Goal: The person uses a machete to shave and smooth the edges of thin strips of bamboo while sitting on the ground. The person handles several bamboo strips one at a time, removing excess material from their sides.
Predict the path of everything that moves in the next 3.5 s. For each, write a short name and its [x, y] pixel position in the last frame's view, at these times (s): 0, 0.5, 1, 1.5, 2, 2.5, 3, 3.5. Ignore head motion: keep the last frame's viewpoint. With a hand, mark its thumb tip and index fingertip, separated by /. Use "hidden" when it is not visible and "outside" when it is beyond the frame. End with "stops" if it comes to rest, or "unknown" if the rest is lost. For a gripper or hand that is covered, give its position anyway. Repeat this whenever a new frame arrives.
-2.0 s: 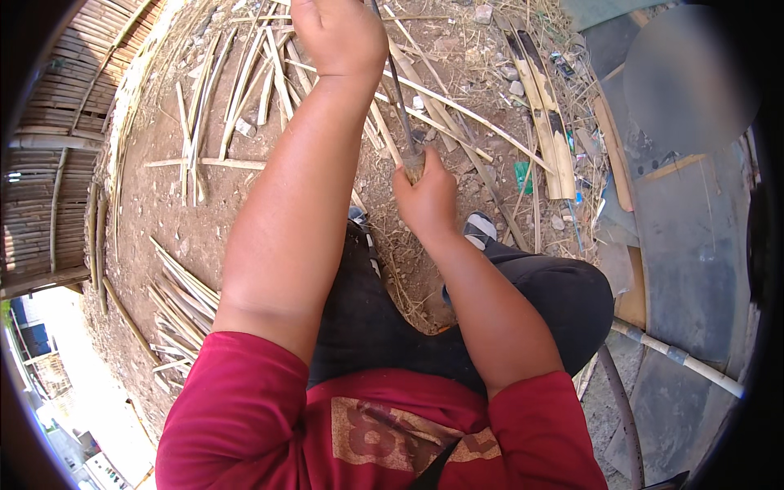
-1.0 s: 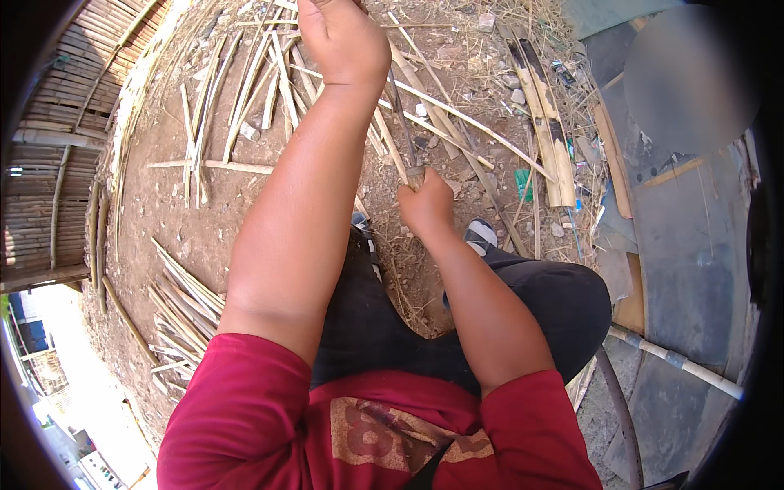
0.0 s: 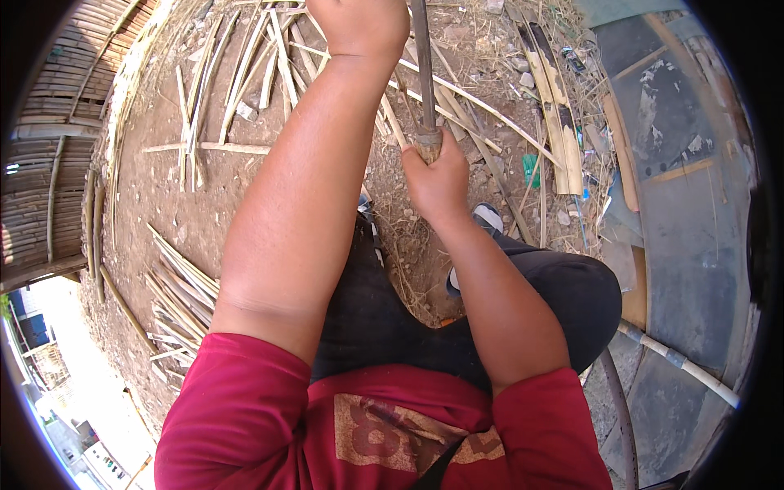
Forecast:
machete with wooden handle: [426, 88] [443, 80] [460, 77] [495, 74] hidden hidden hidden hidden
left hand: outside outside outside outside outside outside [470, 109]/[459, 139] [165, 78]/[233, 31]
right hand: [406, 153]/[418, 142] [415, 148]/[432, 135] [425, 138]/[442, 130] [453, 118]/[462, 116] unknown

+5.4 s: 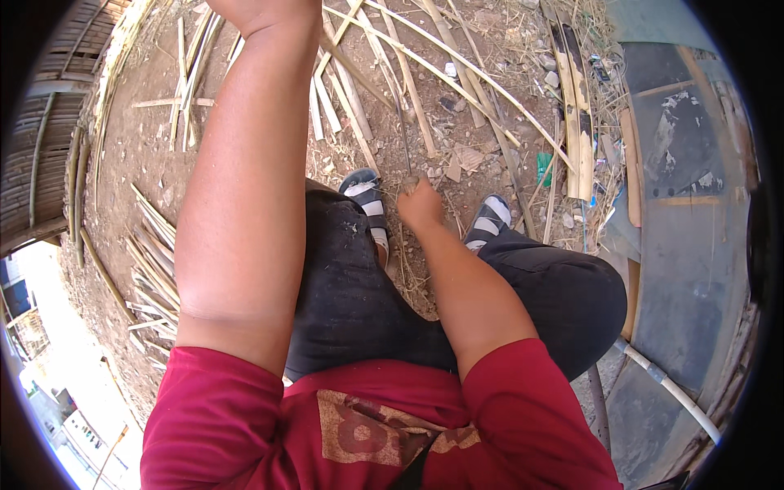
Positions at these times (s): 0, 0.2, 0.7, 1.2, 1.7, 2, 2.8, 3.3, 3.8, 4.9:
machete with wooden handle: [405, 147] [430, 154] [416, 170] [412, 173] [417, 149] [426, 136] [430, 126] [448, 111] [441, 110] [424, 163]
bamboo strip with a dark end: [337, 55] [344, 46] [362, 47] [361, 52] [358, 48] [354, 50] stops
right hand: [409, 181]/[425, 175] [416, 189]/[429, 184] [410, 202]/[424, 194] [407, 196]/[420, 188] [407, 186]/[419, 183] [409, 178]/[420, 176] [407, 181]/[422, 174] [416, 158]/[431, 153] [414, 158]/[428, 153] [411, 195]/[426, 194]

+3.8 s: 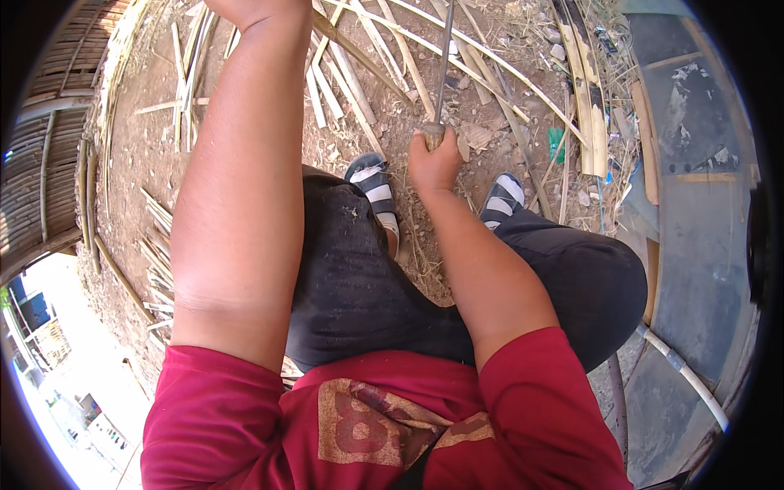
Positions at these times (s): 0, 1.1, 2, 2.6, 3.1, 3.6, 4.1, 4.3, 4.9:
machete with wooden handle: [441, 88] [430, 144] [438, 84] [441, 85] [443, 104] [436, 118] [424, 146] [447, 78] [439, 78]
right hand: [417, 139]/[432, 133] [419, 178]/[435, 176] [414, 143]/[430, 137] [416, 145]/[432, 137] [420, 153]/[436, 147] [419, 159]/[434, 154] [417, 177]/[431, 172] [419, 130]/[436, 127] [416, 135]/[434, 128]

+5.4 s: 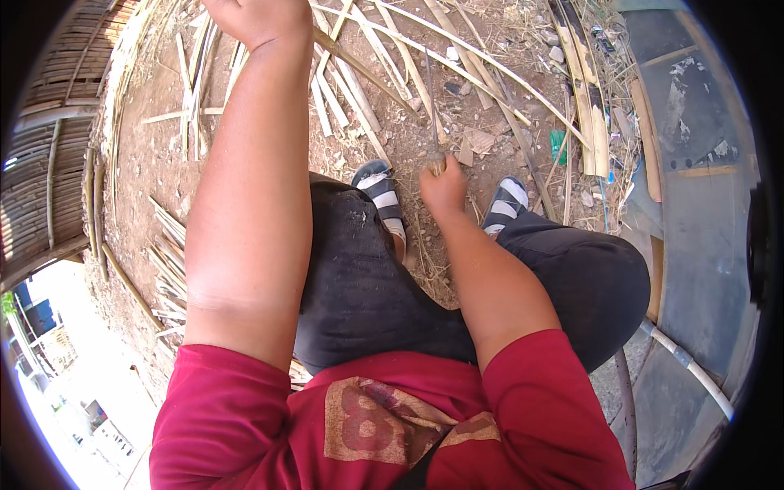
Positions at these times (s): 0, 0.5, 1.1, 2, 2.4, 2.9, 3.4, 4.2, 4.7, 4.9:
machete with wooden handle: [434, 122] [436, 171] [447, 176] [451, 119] [440, 102] [425, 147] [432, 138] [447, 108] [430, 124] [416, 141]
bamboo strip with a dark end: [334, 48] [330, 51] [332, 51] [328, 38] [333, 39] [333, 35] [351, 44] [356, 46] [362, 49] [349, 46]
right hand: [425, 165]/[438, 160] [429, 200]/[441, 192] [426, 198]/[440, 189] [431, 157]/[434, 157] [424, 147]/[435, 143] [420, 181]/[435, 173] [422, 181]/[435, 174] [426, 148]/[434, 145] [418, 160]/[432, 154] [414, 173]/[426, 168]

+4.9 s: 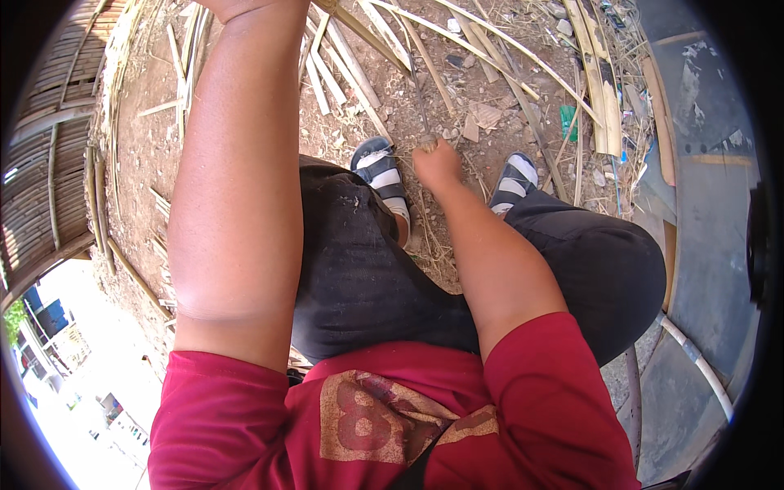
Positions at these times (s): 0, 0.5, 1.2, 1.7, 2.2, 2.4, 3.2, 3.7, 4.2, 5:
machete with wooden handle: [423, 116] [417, 135] [449, 71] [439, 91] [421, 123] [435, 90] [424, 107] [418, 94] [420, 136] [438, 110]
bamboo strip with a dark end: [338, 12] [335, 7] [342, 24] [324, 10] [320, 13] [321, 12] [316, 13] [314, 14] [318, 14] [326, 8]
right hand: [420, 149]/[433, 145] [418, 155]/[431, 151] [423, 119]/[436, 116] [418, 127]/[422, 128] [413, 158]/[422, 159] [415, 134]/[424, 134] [416, 152]/[434, 144] [407, 140]/[422, 135] [414, 168]/[430, 168] [424, 149]/[434, 146]

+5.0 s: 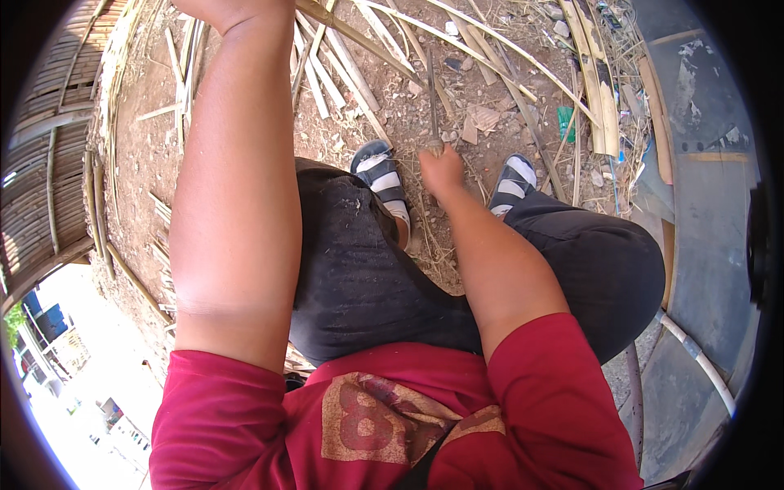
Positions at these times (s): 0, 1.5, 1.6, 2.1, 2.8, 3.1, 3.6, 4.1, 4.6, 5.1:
machete with wooden handle: [432, 113] [416, 102] [422, 130] [428, 100] [420, 123] [450, 106] outside hidden outside hidden
bamboo strip with a dark end: [321, 15] [319, 30] [316, 28] [303, 16] [299, 17] [266, 4] [244, 20] [252, 14] outside outside
right hand: [420, 152]/[430, 150] [413, 149]/[427, 139] [416, 156]/[430, 145] [418, 144]/[431, 139] [418, 161]/[426, 162] [435, 142]/[443, 142] outside [619, 17]/[617, 16] [529, 48]/[518, 6] [533, 13]/outside

